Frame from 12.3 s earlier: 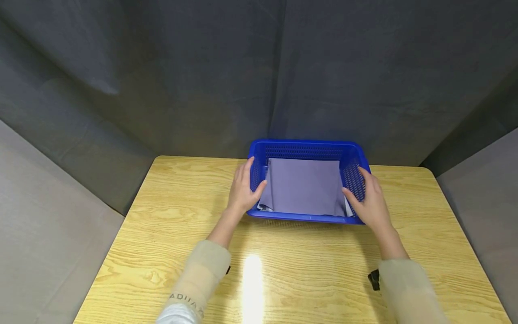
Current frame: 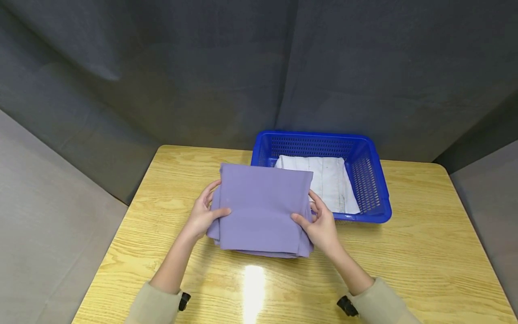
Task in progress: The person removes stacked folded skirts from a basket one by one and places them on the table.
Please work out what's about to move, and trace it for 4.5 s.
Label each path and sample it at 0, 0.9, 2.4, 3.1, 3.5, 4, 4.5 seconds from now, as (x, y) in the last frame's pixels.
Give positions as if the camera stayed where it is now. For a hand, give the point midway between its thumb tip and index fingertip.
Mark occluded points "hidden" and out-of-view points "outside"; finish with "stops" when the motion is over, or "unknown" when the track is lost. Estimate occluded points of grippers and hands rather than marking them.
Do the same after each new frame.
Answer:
folded purple skirt: (262, 210) (248, 221) (226, 240) (220, 248) stops
left hand: (234, 194) (221, 205) (201, 224) (196, 232) (197, 235) (199, 233) (201, 232)
right hand: (306, 201) (291, 212) (271, 232) (263, 240) (261, 242) (262, 240) (264, 238)

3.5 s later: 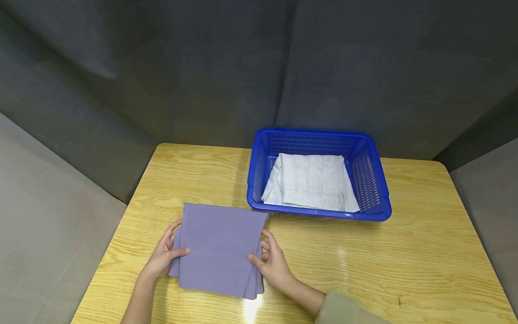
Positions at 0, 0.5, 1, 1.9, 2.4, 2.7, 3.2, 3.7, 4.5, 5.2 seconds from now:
left hand: (196, 233) (198, 232) (200, 230) (204, 228) (205, 229) (205, 229) (205, 230) (205, 229) (216, 219) (240, 205)
right hand: (261, 241) (262, 239) (263, 237) (268, 236) (268, 237) (268, 236) (267, 235) (269, 235) (277, 233) (296, 213)

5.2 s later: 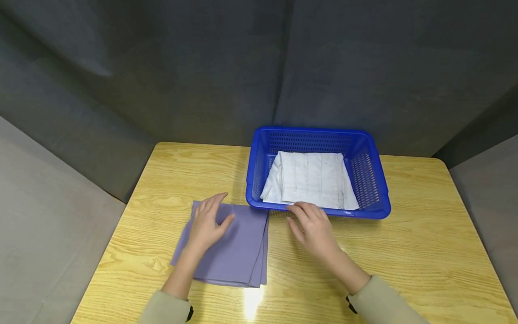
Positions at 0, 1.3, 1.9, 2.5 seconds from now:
left hand: (239, 203) (281, 179) (289, 170) (295, 165)
right hand: (295, 212) (332, 186) (342, 178) (346, 174)

